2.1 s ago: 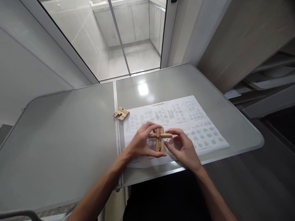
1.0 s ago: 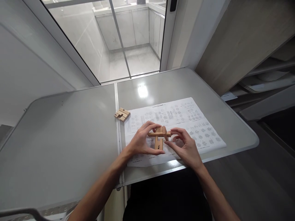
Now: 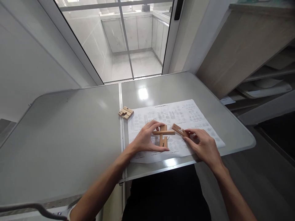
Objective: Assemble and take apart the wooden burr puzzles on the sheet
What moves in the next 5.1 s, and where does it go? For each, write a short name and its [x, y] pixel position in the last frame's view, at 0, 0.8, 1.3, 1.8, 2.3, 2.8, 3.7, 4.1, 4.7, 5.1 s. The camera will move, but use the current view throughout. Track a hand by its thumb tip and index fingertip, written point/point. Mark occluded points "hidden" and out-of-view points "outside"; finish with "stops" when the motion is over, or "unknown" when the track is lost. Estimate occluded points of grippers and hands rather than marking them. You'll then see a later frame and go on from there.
reddish wooden slat with cross-shaped notch: [180, 130] [176, 129] [176, 129] [176, 129] [176, 129] [176, 129] [176, 129] [181, 132] [173, 128] [144, 123]
reddish wooden slat with closed slot: [164, 133] [166, 136] [168, 133] [169, 127] [171, 123] [185, 126] [180, 125] [183, 127] [173, 125] [144, 119]
reddish wooden slat with T-shaped notch: [164, 138] [165, 140] [166, 143] [164, 139] [163, 146] [163, 138] [174, 138] [179, 138] [170, 133] [143, 127]
left hand: [169, 153]/[167, 127] [171, 156]/[170, 129] [171, 158]/[171, 134] [171, 155]/[169, 128] [166, 141]/[177, 134] [167, 139]/[163, 134] [185, 142]/[182, 140] [187, 137]/[186, 124] [178, 130]/[177, 124] [149, 123]/[148, 118]
right hand: [185, 136]/[185, 132] [177, 141]/[174, 136] [175, 135]/[174, 135] [173, 130]/[172, 130] [177, 125]/[178, 127] [192, 127]/[193, 126] [188, 129]/[184, 126] [188, 128]/[183, 125] [190, 126]/[188, 125] [190, 128]/[187, 127]

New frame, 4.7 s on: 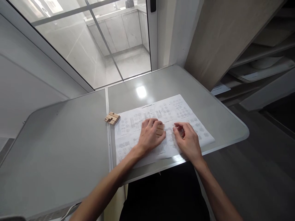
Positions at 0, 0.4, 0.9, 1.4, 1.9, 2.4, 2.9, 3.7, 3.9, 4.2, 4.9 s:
reddish wooden slat with cross-shaped notch: [159, 131] [130, 129] [123, 129] [121, 131] [118, 133] stops
reddish wooden slat with closed slot: [160, 126] [130, 125] [123, 125] [120, 126] [118, 128] stops
reddish wooden slat with T-shaped notch: [158, 136] [129, 133] [123, 134] [122, 137] [117, 140] stops
left hand: [164, 132]/[163, 126] [135, 128]/[133, 124] [128, 128]/[125, 125] [116, 128]/[108, 126] [106, 131]/[103, 128] [98, 125]/[96, 122] [98, 120]/[99, 117] [106, 121]/[104, 116] [112, 124]/[107, 114] [114, 125]/[109, 114] [115, 125]/[108, 113]
right hand: [174, 128]/[174, 126] [174, 129]/[173, 128] [174, 130]/[173, 129] [174, 131]/[173, 131] [175, 133]/[173, 132] [174, 134]/[172, 133] stops

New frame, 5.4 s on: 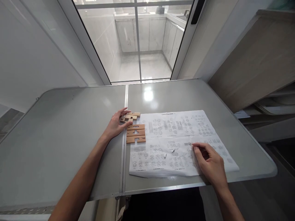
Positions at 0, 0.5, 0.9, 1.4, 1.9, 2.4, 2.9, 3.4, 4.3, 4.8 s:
pale wooden block with rounded neck: [134, 114] [132, 113] [131, 113] [166, 131] [177, 139] [177, 139] [176, 137] [170, 142] [161, 134] [158, 136]
pale notched wooden block: [130, 117] [130, 117] [129, 117] [164, 135] [177, 145] [174, 146] [174, 146] [174, 146] [172, 141] [170, 141]
pale notched wooden block: [127, 120] [126, 121] [126, 121] [159, 140] [171, 148] [169, 148] [169, 148] stops
left hand: [132, 122]/[128, 108] [133, 122]/[127, 109] [131, 122]/[126, 109] [165, 145]/[163, 124] [178, 155]/[177, 132] [170, 155]/[164, 142] [166, 151]/[164, 145] [167, 144]/[165, 139] [159, 135]/[157, 133] [161, 136]/[160, 134]
right hand: [195, 147]/[193, 147] [195, 148]/[193, 147] [195, 148]/[193, 147] [195, 147]/[193, 146] [195, 147]/[193, 147] [190, 145]/[187, 140] [183, 141]/[179, 138] [181, 147]/[176, 145] [176, 143]/[175, 143] [176, 139]/[174, 146]

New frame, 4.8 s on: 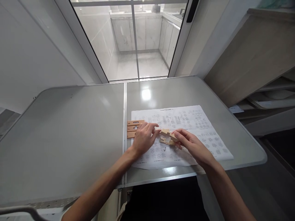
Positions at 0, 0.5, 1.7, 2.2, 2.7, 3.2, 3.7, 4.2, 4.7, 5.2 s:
pale wooden block with rounded neck: [157, 130] hidden [159, 125] [166, 132] [166, 132] [166, 132] hidden hidden hidden hidden
pale notched wooden block: [169, 133] [168, 133] [168, 135] [165, 137] [164, 132] [157, 125] [167, 128] [170, 131] [171, 134] [171, 133]
pale notched wooden block: [167, 142] [167, 142] [167, 142] [167, 142] [167, 142] [169, 140] [166, 133] [167, 131] stops
left hand: [160, 130]/[158, 129] [162, 130]/[161, 141] [157, 125]/[157, 125] [162, 131]/[161, 134] [163, 129]/[163, 139] [157, 125]/[162, 128] [163, 131]/[169, 131] [167, 136]/[173, 133] [167, 140]/[173, 137] [168, 140]/[174, 136]
right hand: [174, 131]/[172, 139] [174, 129]/[173, 136] [176, 138]/[172, 137] [176, 141]/[173, 140] [173, 139]/[172, 133] [172, 143]/[173, 143] [168, 136]/[173, 132] [171, 135]/[176, 129] [172, 137]/[171, 132] [172, 135]/[170, 133]

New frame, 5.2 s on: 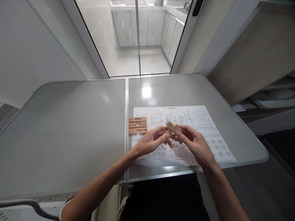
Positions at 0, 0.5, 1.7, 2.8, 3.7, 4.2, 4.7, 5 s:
pale notched wooden block: [174, 130] [171, 139] [171, 140] [171, 141] [171, 141] [171, 141] [171, 141] [163, 126]
pale notched wooden block: [171, 128] [170, 136] [170, 137] [170, 138] [169, 137] [170, 137] [170, 137] [162, 124]
left hand: [172, 136]/[177, 133] [175, 153]/[176, 132] [174, 156]/[175, 136] [173, 158]/[175, 137] [173, 157]/[175, 136] [174, 156]/[175, 136] [174, 156]/[175, 136] [168, 137]/[165, 121]
right hand: [176, 132]/[173, 130] [176, 134]/[172, 140] [175, 134]/[171, 136] [175, 135]/[171, 136] [174, 134]/[171, 136] [175, 134]/[172, 135] [174, 133]/[172, 135] [180, 124]/[176, 127]

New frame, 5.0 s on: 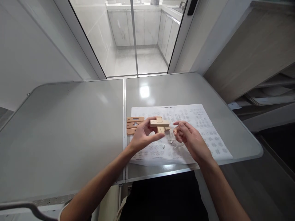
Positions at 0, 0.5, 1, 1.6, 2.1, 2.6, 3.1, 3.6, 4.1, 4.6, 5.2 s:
reddish wooden slat with T-shaped notch: [131, 131] [131, 131] [131, 131] [131, 131] [131, 131] [131, 131] [131, 131] [131, 131] [131, 131] [132, 137] [137, 137]
pale wooden block with rounded neck: [166, 128] [164, 128] [164, 128] [175, 134] [174, 135] [174, 135] [176, 144] [187, 117] [200, 107] stops
pale notched wooden block: [160, 125] [158, 122] [158, 123] [164, 130] [167, 135] [168, 137] [170, 143] [185, 114] [197, 106] [198, 107] [199, 108]
pale notched wooden block: [159, 123] [157, 120] [157, 121] [163, 127] [166, 132] [165, 133] [167, 142] [185, 116] [199, 105] [200, 106] [201, 107]
left hand: [165, 136]/[162, 120] [164, 130]/[158, 116] [164, 132]/[158, 116] [170, 143]/[165, 121] [173, 150]/[172, 127] [173, 153]/[173, 128] [173, 160]/[177, 134] [161, 129]/[158, 118] [155, 127]/[157, 121] [140, 133]/[136, 119] [141, 134]/[137, 119]
right hand: [177, 123]/[173, 126] [167, 132]/[168, 124] [157, 130]/[165, 121] [176, 133]/[168, 129] [175, 135]/[166, 132] [175, 136]/[167, 133] [176, 138]/[176, 154] [189, 117]/[186, 127] [199, 106]/[199, 116] unknown

